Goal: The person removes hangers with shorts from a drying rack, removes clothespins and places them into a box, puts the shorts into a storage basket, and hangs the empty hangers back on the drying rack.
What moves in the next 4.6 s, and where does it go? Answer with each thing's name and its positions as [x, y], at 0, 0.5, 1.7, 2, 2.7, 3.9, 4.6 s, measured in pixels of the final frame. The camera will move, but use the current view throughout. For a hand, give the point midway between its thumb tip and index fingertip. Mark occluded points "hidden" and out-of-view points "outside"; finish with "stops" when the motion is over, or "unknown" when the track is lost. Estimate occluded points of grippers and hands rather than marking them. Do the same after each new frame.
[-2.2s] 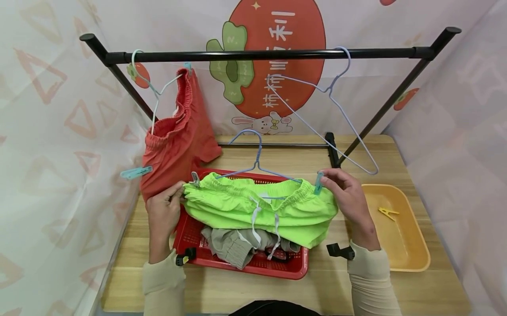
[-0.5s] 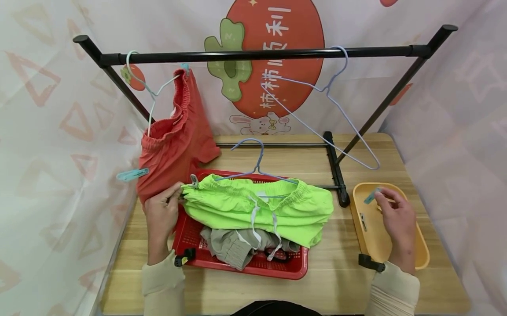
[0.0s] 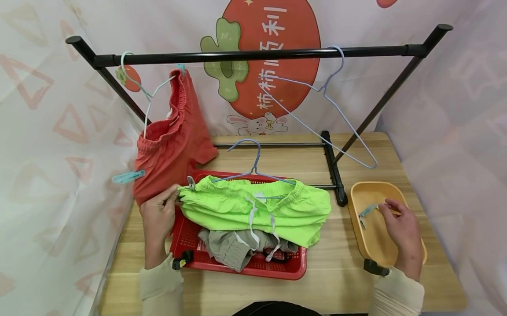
neon green shorts: [255, 209] [255, 209] [259, 211] [265, 209] [264, 209] [266, 210] [254, 210]
gray clothespin: [191, 183] [191, 183] [191, 183] [191, 183] [196, 183] [214, 192] [348, 201]
right hand: [386, 203] [354, 196] [209, 192] [193, 185] [193, 187] [214, 193] [359, 202]

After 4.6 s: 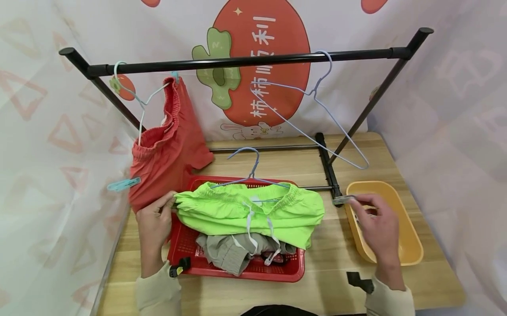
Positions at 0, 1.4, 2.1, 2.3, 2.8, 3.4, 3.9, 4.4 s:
blue wire hanger: [252, 176] [253, 179] [252, 175] [250, 176] [247, 174] [242, 176] [228, 175] [220, 174]
gray clothespin: [342, 200] [354, 203] stops
left hand: [173, 195] [174, 196] [191, 198] [195, 198] [207, 191] [212, 189] [201, 190] [196, 191]
right hand: [353, 201] [309, 194] [313, 193] [312, 192] [311, 191] [306, 192] [324, 194] [314, 197]

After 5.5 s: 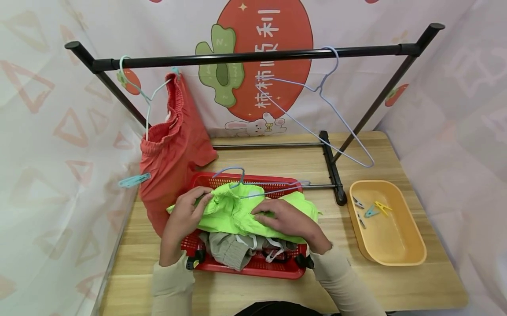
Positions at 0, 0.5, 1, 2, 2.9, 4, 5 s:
blue wire hanger: [242, 183] [243, 184] [244, 184] [250, 186] [286, 174] [301, 143] [277, 93]
left hand: [213, 196] [213, 197] [214, 198] [212, 197] [207, 194] [207, 210] [207, 205]
right hand: [254, 217] [289, 189] [295, 187] [297, 195] [333, 190] [340, 179] [314, 142]

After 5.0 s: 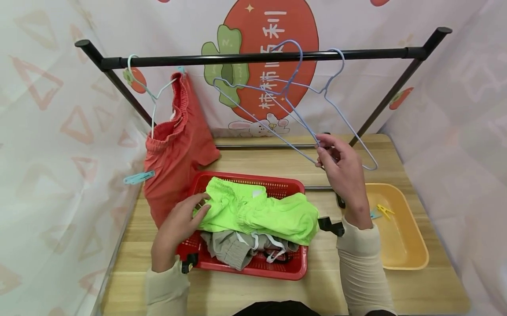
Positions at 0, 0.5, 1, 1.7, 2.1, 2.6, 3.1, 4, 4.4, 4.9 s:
red shorts: [179, 146] [179, 146] [179, 146] [179, 146] [179, 146] [179, 146] [181, 152] [170, 146] [165, 149] [189, 163]
mint wire hanger: [155, 100] [155, 100] [155, 100] [155, 100] [155, 100] [155, 100] [155, 101] [138, 95] [125, 99] [168, 112]
teal clothespin: [181, 70] [181, 70] [181, 70] [181, 70] [181, 70] [181, 70] [182, 74] [164, 53] [161, 47] [230, 72]
teal clothespin: [139, 177] [139, 177] [139, 177] [139, 177] [139, 177] [139, 177] [143, 178] [129, 179] [117, 193] [120, 196]
left hand: [209, 205] [210, 207] [205, 208] [150, 199] [143, 190] [158, 185] [153, 191] [144, 189] [130, 203] [128, 214]
right hand: [318, 144] [317, 145] [323, 153] [302, 180] [298, 183] [303, 183] [307, 185] [302, 188] stops

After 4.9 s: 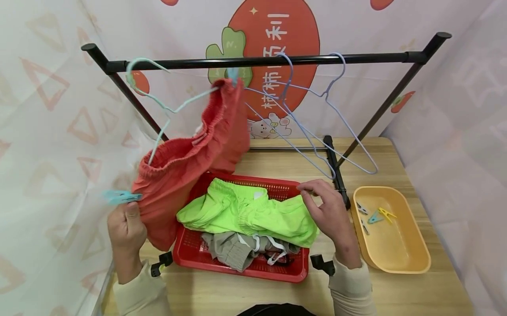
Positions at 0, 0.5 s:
red shorts: [192, 164] [212, 182]
mint wire hanger: [172, 114] [203, 138]
teal clothespin: [233, 75] [274, 118]

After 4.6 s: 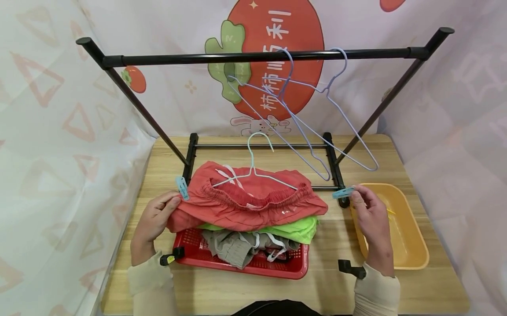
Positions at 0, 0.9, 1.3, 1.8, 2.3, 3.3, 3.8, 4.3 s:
mint wire hanger: [253, 173] [254, 173] [254, 173] [257, 174] [261, 177] [280, 182] stops
teal clothespin: [343, 193] [366, 214] stops
teal clothespin: [182, 188] [179, 186] [180, 187] [183, 187] [185, 189] [200, 190] [204, 191] [205, 193]
left hand: [180, 200] [178, 199] [179, 199] [181, 199] [182, 202] [197, 204] [201, 206] [201, 207]
right hand: [354, 191] [390, 207] [366, 202] [328, 192] [299, 197] [216, 191] [209, 194] [202, 188]

